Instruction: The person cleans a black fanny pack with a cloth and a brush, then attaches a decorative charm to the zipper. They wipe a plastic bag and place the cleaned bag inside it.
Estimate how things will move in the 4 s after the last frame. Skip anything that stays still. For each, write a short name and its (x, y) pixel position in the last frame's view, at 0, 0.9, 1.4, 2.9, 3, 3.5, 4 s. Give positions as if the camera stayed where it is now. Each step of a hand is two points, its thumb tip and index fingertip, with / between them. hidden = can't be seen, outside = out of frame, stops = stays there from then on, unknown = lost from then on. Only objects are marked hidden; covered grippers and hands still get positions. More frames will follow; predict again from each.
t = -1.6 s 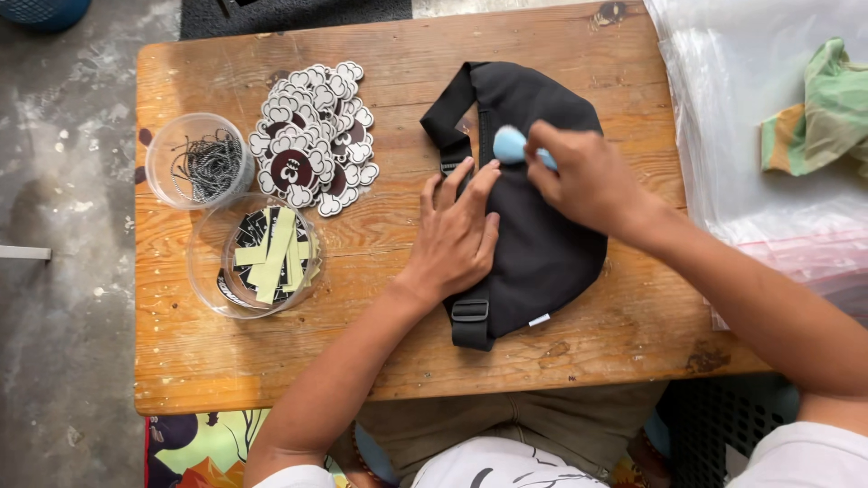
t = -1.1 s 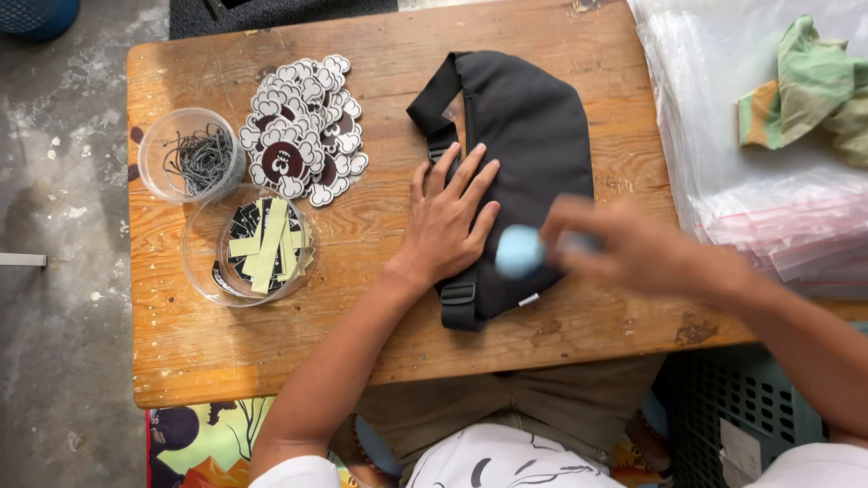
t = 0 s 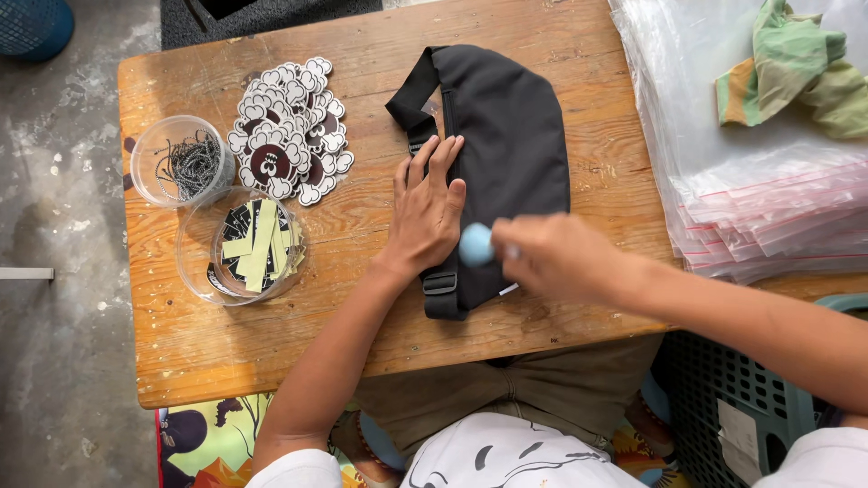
black fanny pack: (499, 174) (486, 189) (476, 199) (510, 207) stops
light blue brush: (507, 248) (548, 143) (548, 146) (532, 148) (515, 159) (485, 137) (458, 99)
left hand: (460, 182)/(460, 140) (438, 184)/(415, 160) (458, 172)/(439, 141) (475, 194)/(469, 166) stops
right hand: (511, 253)/(491, 235) (519, 171)/(556, 148) (517, 160)/(553, 156) (507, 177)/(537, 152) (483, 200)/(521, 162) (475, 157)/(484, 125) (455, 83)/(459, 73)

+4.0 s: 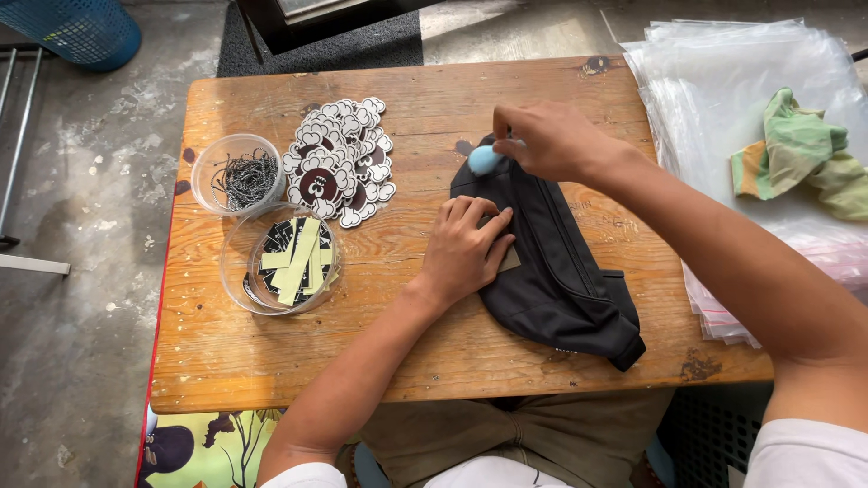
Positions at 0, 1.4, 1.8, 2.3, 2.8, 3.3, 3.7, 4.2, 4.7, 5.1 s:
black fanny pack: (540, 251) (539, 253) (536, 245) (536, 249) (540, 248) (540, 248) (540, 248) (523, 230) (519, 229) (516, 229)
light blue brush: (510, 149) (548, 207) (542, 249) (556, 279) (618, 270) (771, 237) (787, 222) stops
left hand: (511, 234)/(510, 213) (491, 236)/(504, 204) (476, 230)/(504, 202) (476, 231)/(506, 202) (492, 227)/(510, 201) (516, 232)/(519, 205) (519, 238)/(519, 204) (541, 262)/(509, 189) (532, 251)/(503, 181) (534, 252)/(504, 191)
right hand: (503, 135)/(507, 127) (559, 219)/(546, 193) (544, 255)/(533, 243) (570, 282)/(547, 275) (637, 281)/(613, 254) (801, 253)/(789, 239) (610, 247)/(610, 234) (533, 240)/(555, 224) (579, 301)/(560, 264) (576, 289)/(570, 278)

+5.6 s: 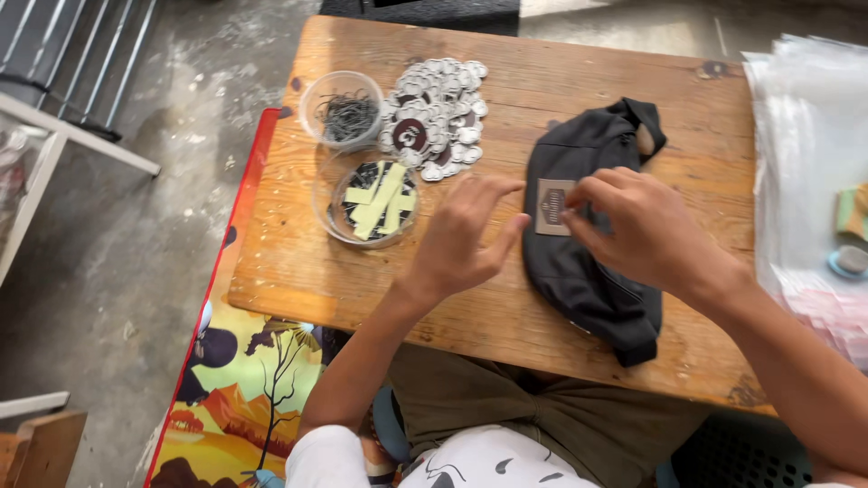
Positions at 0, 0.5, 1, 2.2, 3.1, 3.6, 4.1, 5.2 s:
skull-and-crossbones charm: (410, 134) (410, 134) (410, 134) (410, 134) (532, 122) (669, 197) (638, 254) (653, 267)
small metal ball chain: hidden hidden hidden hidden hidden (721, 232) (701, 280) (671, 260)
left hand: (524, 219)/(523, 187) (342, 159)/(333, 136) (352, 160)/(342, 135) (366, 162)/(368, 135) (518, 167)/(487, 134) (668, 187)/(669, 174) (641, 232)/(655, 205) (665, 245)/(686, 224)
right hand: (565, 219)/(570, 208) (363, 113)/(370, 111) (357, 94)/(375, 98) (438, 130)/(445, 124) (567, 123)/(574, 118) (740, 210)/(752, 180) (698, 249)/(690, 247) (679, 259)/(669, 251)

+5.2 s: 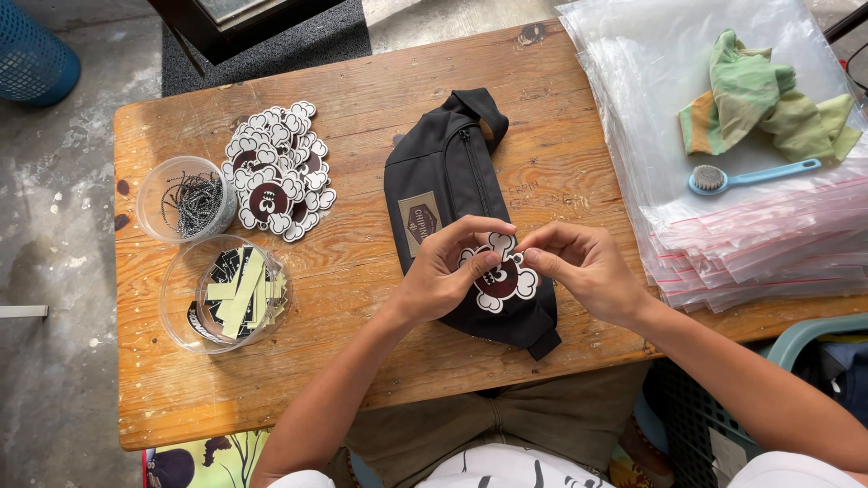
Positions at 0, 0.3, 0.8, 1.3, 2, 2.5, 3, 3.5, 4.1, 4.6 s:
skull-and-crossbones charm: (498, 274) (498, 272) (500, 275) (501, 275) (473, 253) (479, 260) (482, 255) (488, 255) (486, 256) (471, 249)
left hand: (500, 250)/(511, 222) (498, 251)/(509, 222) (504, 254)/(516, 225) (509, 254)/(524, 228) (472, 231)/(499, 216) (499, 259)/(518, 219) (500, 251)/(523, 217) (522, 253)/(517, 247) (523, 250)/(521, 236) (528, 247)/(527, 248)
right hand: (527, 252)/(517, 246) (527, 261)/(517, 257) (536, 252)/(525, 242) (531, 254)/(522, 246) (533, 244)/(531, 241) (526, 247)/(521, 243) (532, 251)/(518, 243) (533, 249)/(529, 238) (541, 250)/(542, 254) (541, 256)/(543, 254)

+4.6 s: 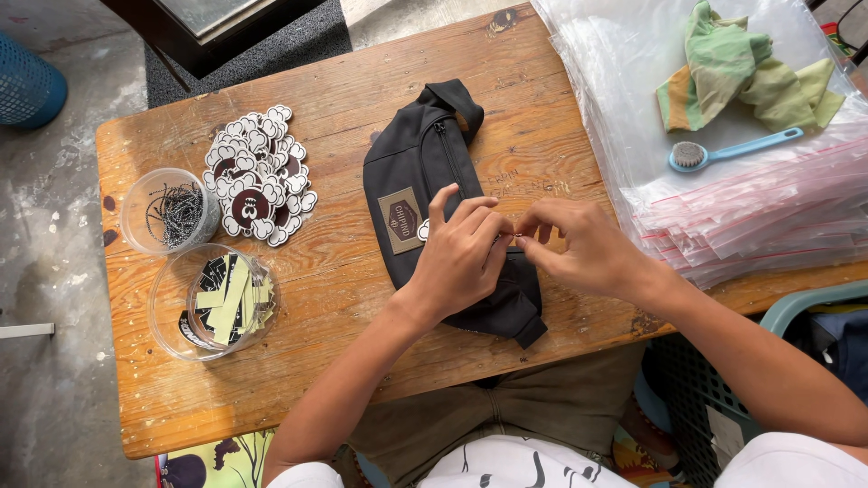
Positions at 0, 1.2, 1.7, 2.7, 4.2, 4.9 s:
skull-and-crossbones charm: (448, 241) (439, 242) (435, 244) (433, 247) stops
small metal ball chain: (513, 240) (503, 233) (500, 234) (502, 232) (484, 238) (481, 234)
left hand: (508, 236)/(507, 237) (492, 228)/(500, 228) (491, 231)/(493, 232) (501, 241)/(499, 239) (430, 199)/(466, 182) (440, 198)/(458, 186)
right hand: (522, 244)/(524, 242) (517, 235)/(511, 234) (515, 232)/(503, 234) (515, 228)/(502, 234) (512, 238)/(513, 243) (508, 233)/(512, 245)

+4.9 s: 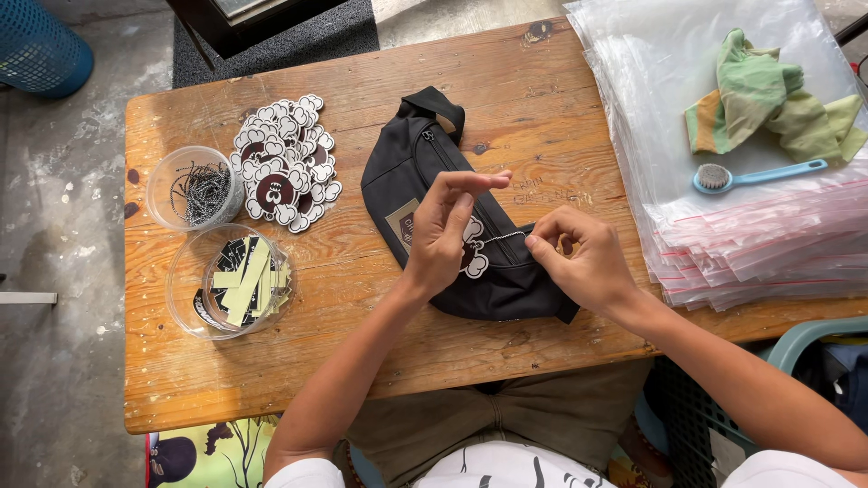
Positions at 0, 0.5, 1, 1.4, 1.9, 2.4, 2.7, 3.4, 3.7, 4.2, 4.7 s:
skull-and-crossbones charm: (460, 249) (457, 247) (465, 246) (477, 248) (483, 246) stops
left hand: (472, 196)/(492, 185) (468, 254)/(468, 239) (475, 244)/(473, 244) (498, 238)/(495, 238) (514, 233)/(512, 232) (511, 234)/(509, 220) (510, 239)/(507, 222) (507, 243)/(509, 228) (512, 246)/(505, 227) (508, 246)/(502, 233) (511, 239)/(525, 242)
right hand: (532, 237)/(534, 249) (533, 233)/(537, 246) (534, 234)/(536, 246) (530, 232)/(530, 245) (528, 232)/(521, 230) (519, 230)/(514, 218) (522, 234)/(514, 227) (521, 237)/(514, 236) (521, 237)/(518, 243) (521, 240)/(525, 240) (519, 239)/(520, 235)

